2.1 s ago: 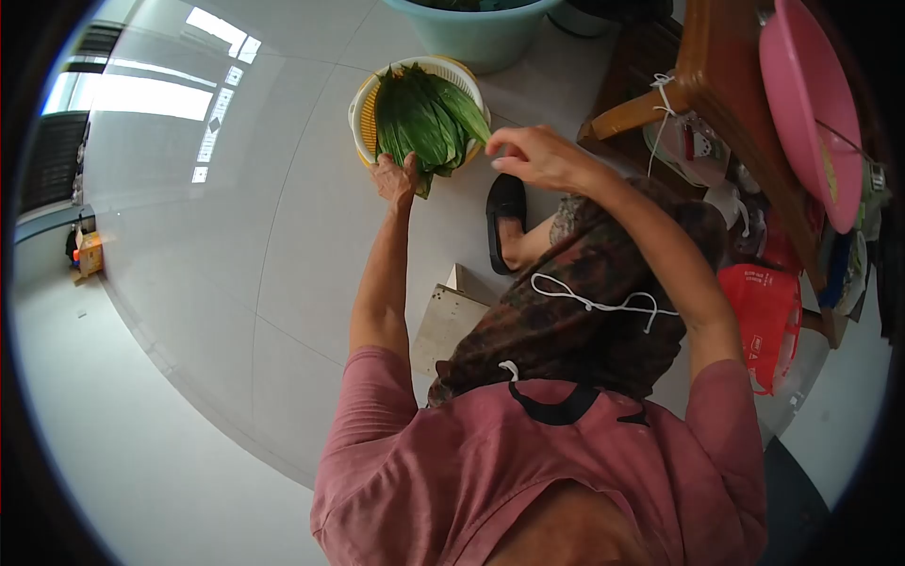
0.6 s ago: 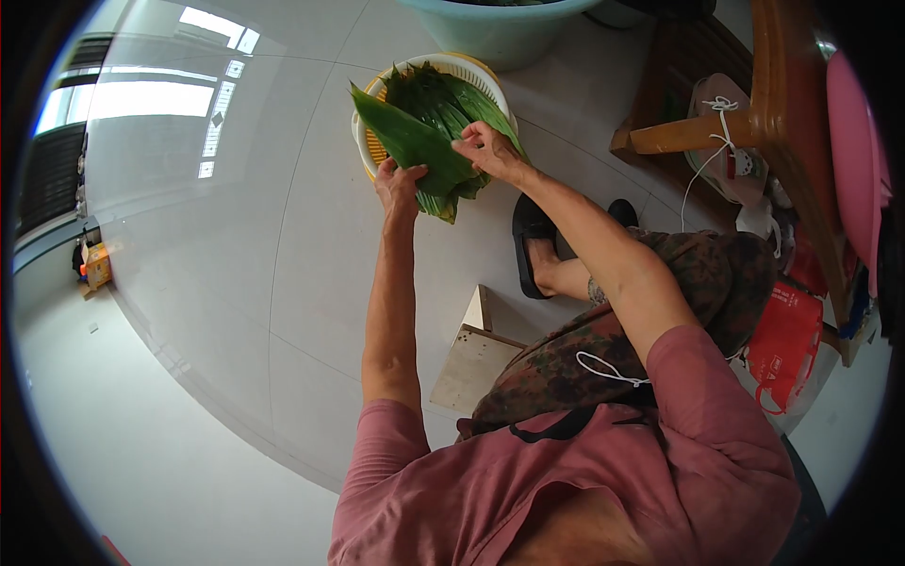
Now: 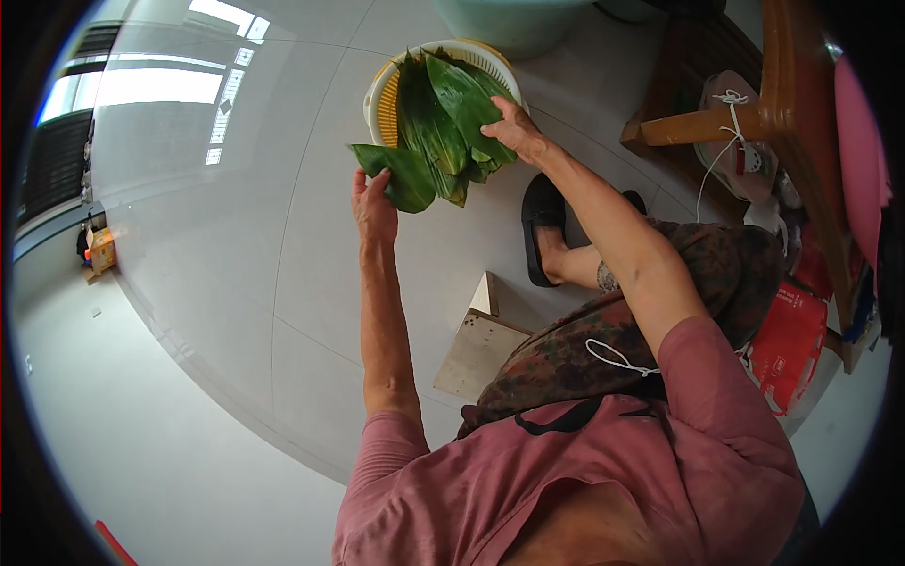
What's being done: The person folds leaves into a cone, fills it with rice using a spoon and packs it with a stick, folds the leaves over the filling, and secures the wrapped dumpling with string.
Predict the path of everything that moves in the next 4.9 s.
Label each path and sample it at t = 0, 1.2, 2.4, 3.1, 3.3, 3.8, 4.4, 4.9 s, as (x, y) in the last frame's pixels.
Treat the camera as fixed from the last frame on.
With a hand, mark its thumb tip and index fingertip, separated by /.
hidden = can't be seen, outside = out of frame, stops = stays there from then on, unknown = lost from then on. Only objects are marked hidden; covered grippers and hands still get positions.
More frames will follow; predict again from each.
green bamboo wrapping leaves: (467, 105) (474, 143) (419, 113) (485, 130) (531, 132) (659, 184) (724, 215) (710, 214)
left hand: (388, 169)/(381, 154) (418, 143)/(407, 143) (399, 176)/(385, 145) (483, 194)/(452, 153) (515, 196)/(493, 154) (501, 183)/(564, 143) (689, 243)/(660, 189) (704, 233)/(680, 190)
right hand: (481, 128)/(487, 103) (468, 124)/(465, 111) (435, 52)/(406, 38) (496, 73)/(449, 42) (530, 63)/(496, 43) unknown

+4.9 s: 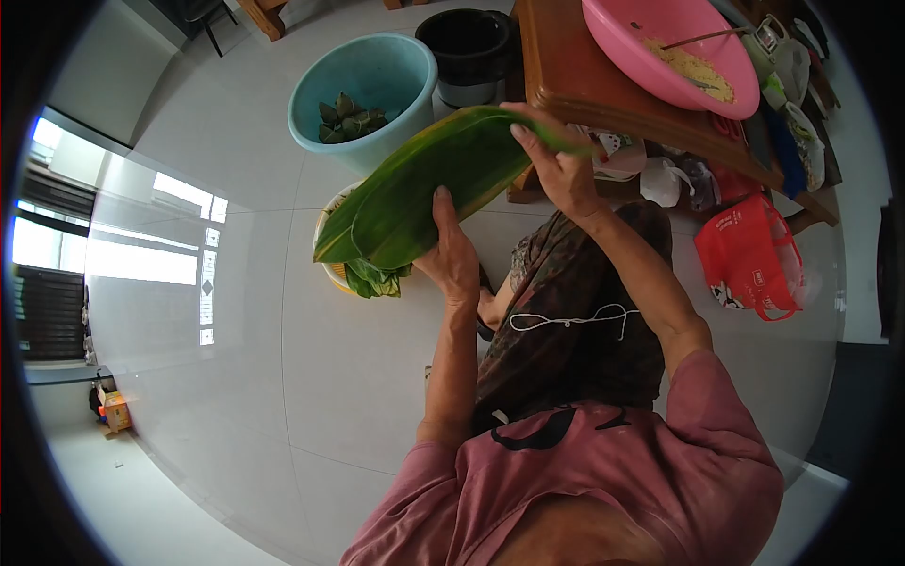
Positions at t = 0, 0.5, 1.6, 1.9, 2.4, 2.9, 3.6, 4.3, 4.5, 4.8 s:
green bamboo wrapping leaves: (438, 181) (432, 190) (534, 209) (483, 194) (545, 216) (565, 232) (542, 114) (494, 187) (461, 161) (474, 180)
left hand: (440, 190)/(425, 183) (447, 188)/(432, 176) (502, 203)/(499, 169) (469, 200)/(448, 169) (512, 215)/(521, 176) (526, 226)/(538, 186) (485, 185)/(486, 161) (474, 192)/(444, 160) (444, 195)/(442, 171) (438, 196)/(426, 180)
right hand: (516, 138)/(511, 112) (514, 159)/(491, 135) (522, 179)/(500, 154) (519, 182)/(493, 162) (529, 208)/(507, 163) (523, 179)/(509, 162) (546, 117)/(529, 119) (499, 157)/(492, 123) (525, 145)/(524, 128) (533, 157)/(534, 141)

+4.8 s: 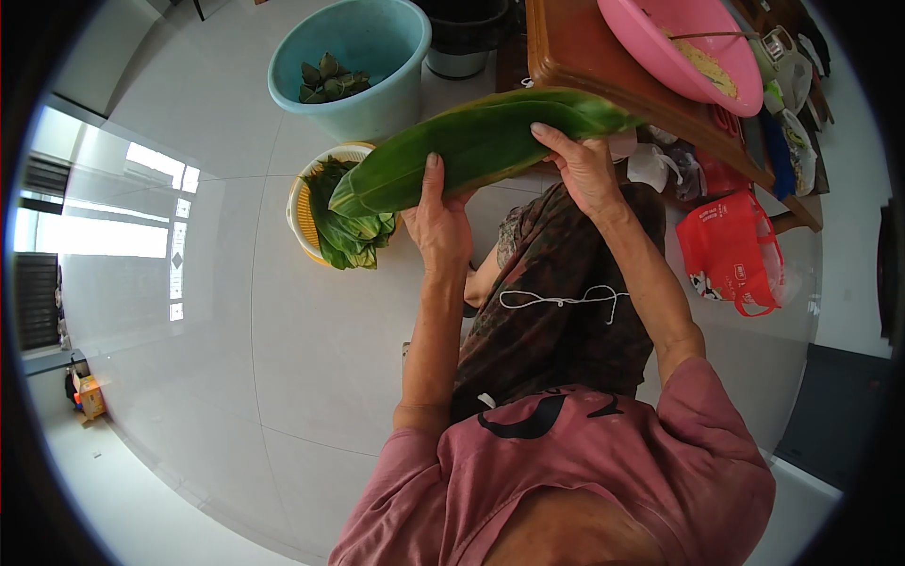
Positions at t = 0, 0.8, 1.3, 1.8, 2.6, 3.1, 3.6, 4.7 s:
green bamboo wrapping leaves: (474, 144) (486, 155) (463, 190) (496, 194) (515, 214) (522, 96) (560, 51) (580, 35)
left hand: (434, 159)/(419, 141) (444, 177)/(437, 165) (458, 181)/(450, 164) (478, 185)/(466, 152) (504, 208)/(498, 166) (530, 154)/(501, 85) (593, 95)/(583, 77) (632, 139)/(625, 105)
right hand: (541, 126)/(541, 109) (545, 117)/(538, 107) (524, 161)/(502, 138) (523, 158)/(508, 139) (517, 165)/(507, 150) (525, 152)/(511, 139) (568, 73)/(559, 94) (576, 94)/(589, 96)

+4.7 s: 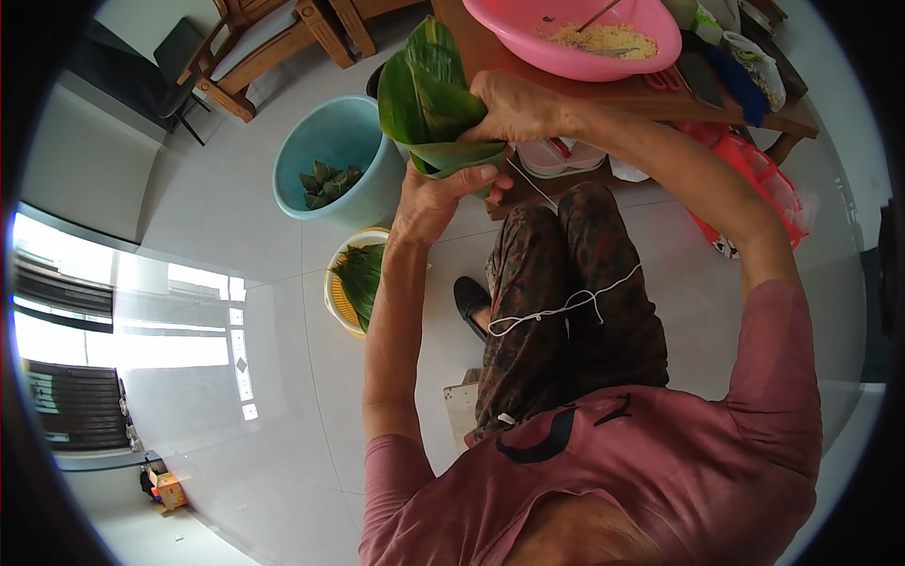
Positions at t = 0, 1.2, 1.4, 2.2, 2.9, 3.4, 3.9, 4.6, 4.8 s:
green bamboo wrapping leaves: (436, 106) (441, 98) (447, 101) outside outside outside outside outside outside
metal spoon: (608, 51) (608, 51) (608, 51) (558, 53) (622, 40) (619, 41) outside (604, 24) (585, 39)
left hand: (497, 168)/(496, 139) (497, 160)/(485, 140) (518, 171)/(510, 153) outside (587, 8)/outside (583, 17)/(575, 3) (581, 21)/(573, 5) (582, 15)/(571, 1) (593, 12)/(584, 0)
right hand: (457, 150)/(476, 143) (462, 175)/(483, 168) (476, 129)/(466, 127) (592, 50)/(596, 47) (644, 30)/(638, 29) (644, 32)/(648, 36) outside (641, 15)/(640, 12) (616, 26)/(616, 26)

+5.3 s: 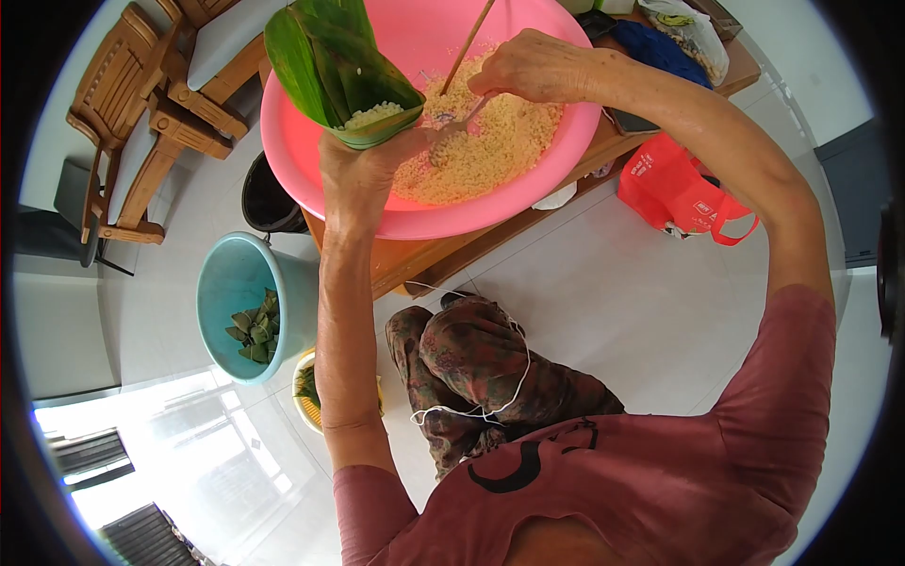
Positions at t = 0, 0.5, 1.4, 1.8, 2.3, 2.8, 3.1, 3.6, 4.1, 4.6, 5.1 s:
green bamboo wrapping leaves: (342, 78) (344, 72) (326, 76) (291, 90) (318, 76) (326, 68) (322, 70) (314, 70) (310, 73) stops
metal spoon: (461, 125) (482, 142) (366, 10) (446, 98) (478, 153) (433, 25) (365, 31) (396, 23) (485, 56) (459, 136) (459, 136)
wooden stick: (468, 45) (468, 45) (468, 45) (468, 45) (468, 45) (468, 45) (468, 45) (468, 45) (468, 45) (480, 26) outside
left hand: (431, 133)/(413, 108) (428, 133)/(408, 109) (420, 134)/(395, 99) (417, 127)/(376, 86) (427, 125)/(397, 87) (428, 133)/(400, 96) (425, 135)/(398, 99) (421, 137)/(395, 96) (416, 132)/(388, 96) (419, 132)/(383, 84) (419, 136)/(387, 92)
right hand: (496, 89)/(504, 83) (520, 107)/(530, 107) outside (494, 65)/(492, 65) (521, 119)/(521, 119) outside outside (520, 5)/outside (559, 36)/(538, 23) (458, 24)/(487, 47) outside

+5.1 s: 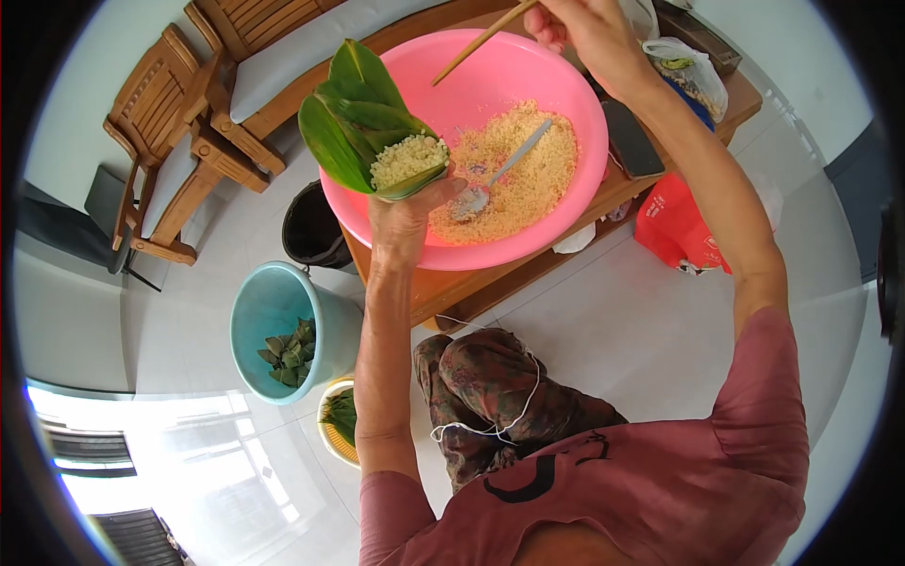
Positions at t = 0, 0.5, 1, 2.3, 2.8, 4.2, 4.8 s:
wooden stick: (488, 35) (550, 83) (444, 72) (367, 95) (406, 81) (421, 70) (409, 60)
left hand: (460, 186)/(435, 149) (459, 189)/(430, 148) (460, 195)/(436, 154) (470, 195)/(442, 153) (469, 196)/(447, 159) (466, 195)/(444, 156) (467, 194)/(449, 162)
right hand: outside/(522, 2) (464, 121)/(477, 101) (436, 84)/(441, 74) (359, 128)/(382, 126) (370, 55)/(407, 71) (398, 122)/(415, 127) (375, 77)/(412, 91)

